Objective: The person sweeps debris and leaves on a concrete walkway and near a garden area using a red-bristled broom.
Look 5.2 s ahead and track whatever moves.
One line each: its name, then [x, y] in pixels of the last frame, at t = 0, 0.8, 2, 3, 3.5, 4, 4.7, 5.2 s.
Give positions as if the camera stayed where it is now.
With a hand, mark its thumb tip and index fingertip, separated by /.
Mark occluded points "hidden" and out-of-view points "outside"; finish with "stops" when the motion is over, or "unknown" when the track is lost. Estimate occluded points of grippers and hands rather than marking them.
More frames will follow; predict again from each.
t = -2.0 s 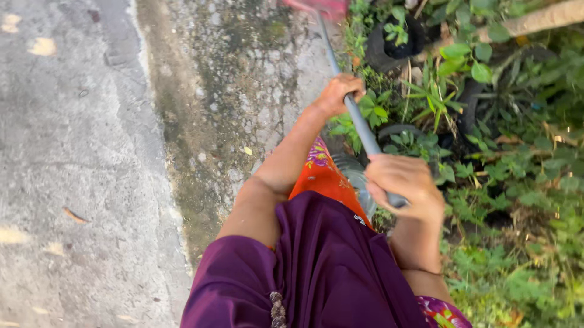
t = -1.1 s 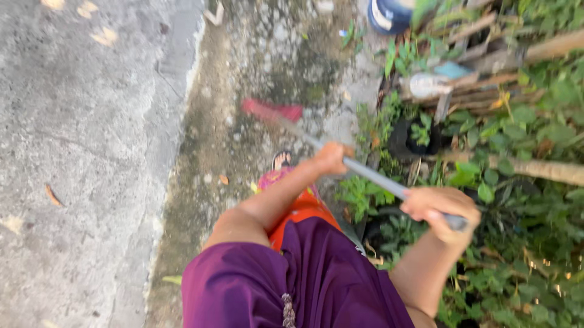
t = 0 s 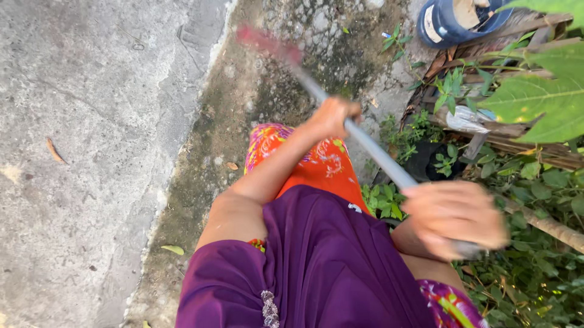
red-bristled broom with gray handle: [318, 93] outside outside outside outside outside outside outside
left hand: [352, 126]/[352, 121] [412, 30]/[416, 21] outside outside outside outside outside outside
right hand: [425, 216]/[422, 214] [459, 33]/[457, 22] outside outside outside outside outside outside

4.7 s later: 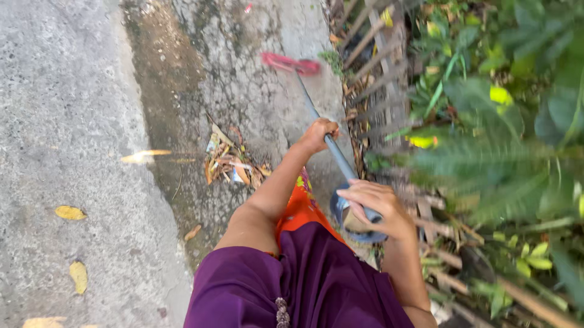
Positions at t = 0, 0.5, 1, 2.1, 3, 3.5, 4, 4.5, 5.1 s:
red-bristled broom with gray handle: [314, 114] [305, 60] [287, 46] outside outside outside outside outside outside
left hand: [340, 137]/[335, 136] [342, 106]/[347, 97] [327, 76]/[329, 69] outside outside outside outside outside outside
right hand: [358, 203]/[349, 194] [463, 93]/[450, 79] outside outside outside outside outside outside outside

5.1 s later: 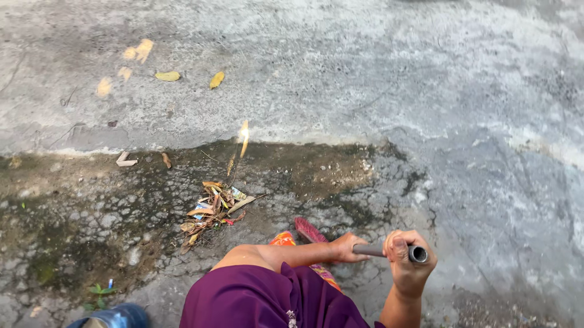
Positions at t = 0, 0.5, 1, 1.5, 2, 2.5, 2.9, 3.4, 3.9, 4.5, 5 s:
red-bristled broom with gray handle: [362, 249] [405, 264] [389, 261] [347, 231] [321, 212] [297, 182] [294, 179] [296, 182] [312, 187] [296, 180] [291, 177]
left hand: [368, 259]/[365, 252] [405, 262]/[400, 255] [395, 256]/[387, 251] [344, 226]/[346, 220] [269, 178]/[265, 173] [225, 167]/[225, 165] [222, 163]/[221, 161] [239, 165]/[238, 161] [235, 166]/[236, 166] [204, 166]/[203, 165] [228, 164]/[227, 166]
right hand: [399, 239]/[397, 246] [479, 289]/[470, 292] [415, 293]/[417, 286] [382, 265]/[385, 255] [328, 169]/[332, 175] [285, 134]/[291, 137] [277, 132]/[285, 136] [284, 134]/[291, 138] [312, 137]/[317, 140] [285, 135]/[290, 139] [276, 137]/[283, 141]

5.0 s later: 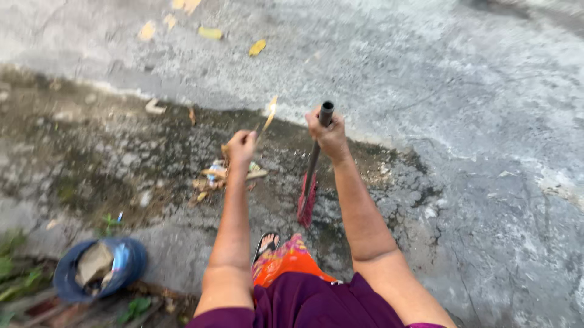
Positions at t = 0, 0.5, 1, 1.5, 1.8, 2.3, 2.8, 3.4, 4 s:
red-bristled broom with gray handle: [313, 161] [335, 183] [326, 179] [331, 169] [319, 170] [289, 157] [265, 165] [272, 167] [281, 163]
left hand: [253, 136]/[252, 138] [292, 170]/[290, 171] [307, 126]/[302, 129] [290, 129]/[268, 100] [301, 132]/[278, 88] [277, 135]/[261, 92] [248, 120]/[237, 78] [257, 130]/[249, 91] [271, 118]/[259, 79]
right hand: [308, 119]/[314, 125] [340, 141]/[345, 147] [326, 127]/[331, 133] [326, 107]/[322, 102] [318, 101]/[316, 77] [303, 114]/[296, 91] [290, 125]/[281, 103] [292, 116]/[286, 95] [304, 108]/[301, 86]

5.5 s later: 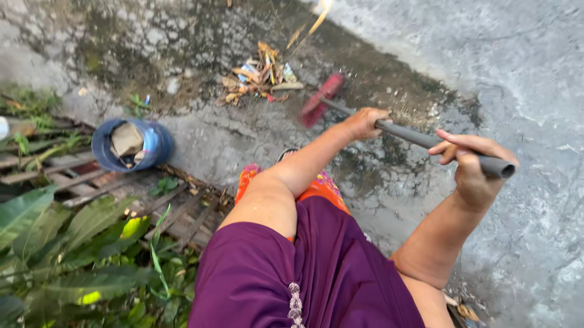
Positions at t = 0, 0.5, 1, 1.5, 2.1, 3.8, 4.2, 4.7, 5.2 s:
red-bristled broom with gray handle: [383, 126] [335, 106] [350, 118] [309, 107] [293, 111] [378, 116] [493, 143] [483, 97] [452, 33]
pile of dry leaves and litter: [259, 76] [242, 73] [238, 68] [195, 62] [205, 39] stops
left hand: [390, 124]/[383, 124] [338, 107]/[336, 104] [350, 122]/[354, 117] [310, 104]/[310, 101] [292, 109]/[295, 102] [357, 121]/[361, 118] [455, 146]/[461, 141] [464, 105]/[458, 103] [435, 53]/[430, 51]
right hand: [461, 149]/[449, 138] [404, 129]/[398, 126] [437, 130]/[428, 128] [375, 133]/[370, 130] [344, 133]/[338, 131] [445, 163]/[440, 155] outside outside [576, 25]/[569, 21]

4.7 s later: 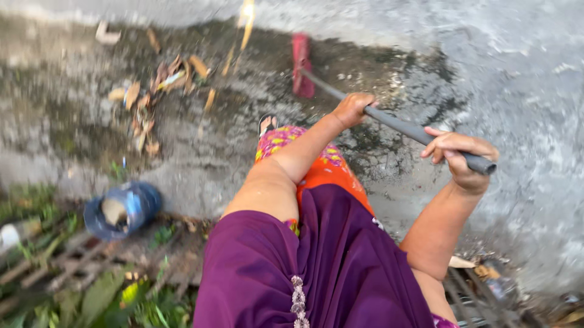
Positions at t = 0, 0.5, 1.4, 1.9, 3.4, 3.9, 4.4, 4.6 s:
red-bristled broom with gray handle: [372, 111] [314, 62] [215, 45] [210, 33] [214, 24] [235, 29] outside outside
left hand: [377, 106]/[371, 106] [327, 67]/[321, 66] [237, 45]/[233, 41] [235, 45]/[233, 36] [232, 24]/[225, 33] [248, 30]/[241, 38] outside outside
right hand: [447, 149]/[441, 143] [384, 61]/[376, 58] [249, 21]/[241, 23] [216, 10]/[209, 17] [238, 10]/[226, 14] [268, 18]/[255, 17] [272, 18]/outside outside

